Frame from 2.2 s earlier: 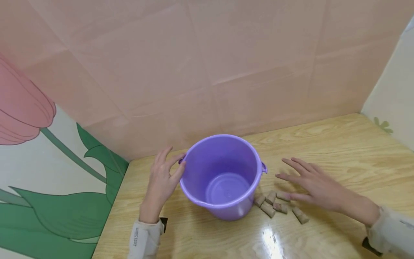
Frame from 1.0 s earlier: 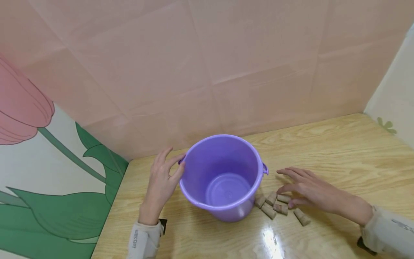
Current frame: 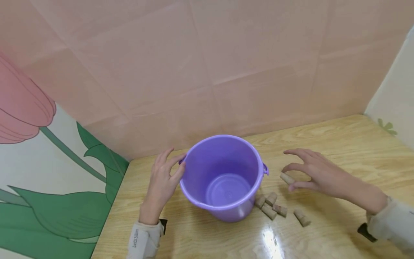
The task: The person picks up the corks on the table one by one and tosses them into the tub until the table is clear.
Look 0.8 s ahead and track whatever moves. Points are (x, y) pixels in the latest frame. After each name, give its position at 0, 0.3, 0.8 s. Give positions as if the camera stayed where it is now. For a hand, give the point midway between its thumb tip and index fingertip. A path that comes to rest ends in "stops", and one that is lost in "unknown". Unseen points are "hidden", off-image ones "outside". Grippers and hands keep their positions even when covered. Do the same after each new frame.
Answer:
tan cork stopper: (287, 178) (285, 161) (270, 152)
right hand: (293, 182) (292, 164) (279, 155)

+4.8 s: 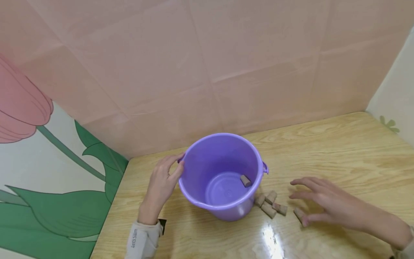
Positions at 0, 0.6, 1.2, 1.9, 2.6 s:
tan cork stopper: (301, 216) (301, 216) (301, 215) (295, 189) (281, 161)
right hand: (303, 211) (306, 217) (307, 217) (301, 189) (289, 163)

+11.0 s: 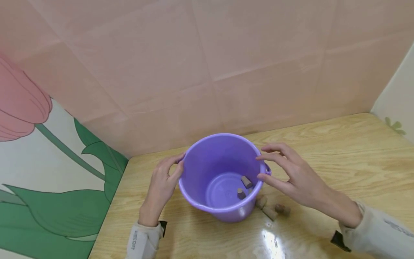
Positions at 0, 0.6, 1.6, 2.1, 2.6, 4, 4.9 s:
tan cork stopper: (283, 210) (283, 210) (283, 210) (283, 210) (282, 211) (278, 152) (265, 166)
right hand: (265, 170) (284, 172) (289, 194) (288, 210) (287, 216) (287, 154) (271, 165)

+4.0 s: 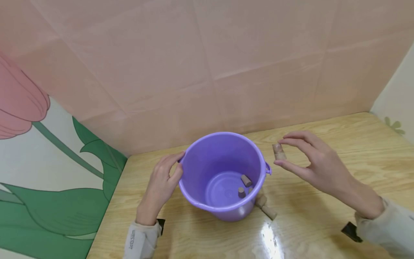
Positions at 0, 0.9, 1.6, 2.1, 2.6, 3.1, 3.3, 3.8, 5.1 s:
tan cork stopper: (279, 152) (265, 165) (236, 196) stops
right hand: (287, 154) (272, 165) (270, 165) (284, 165) (280, 173) (272, 186) (271, 191) (270, 200) (276, 200)

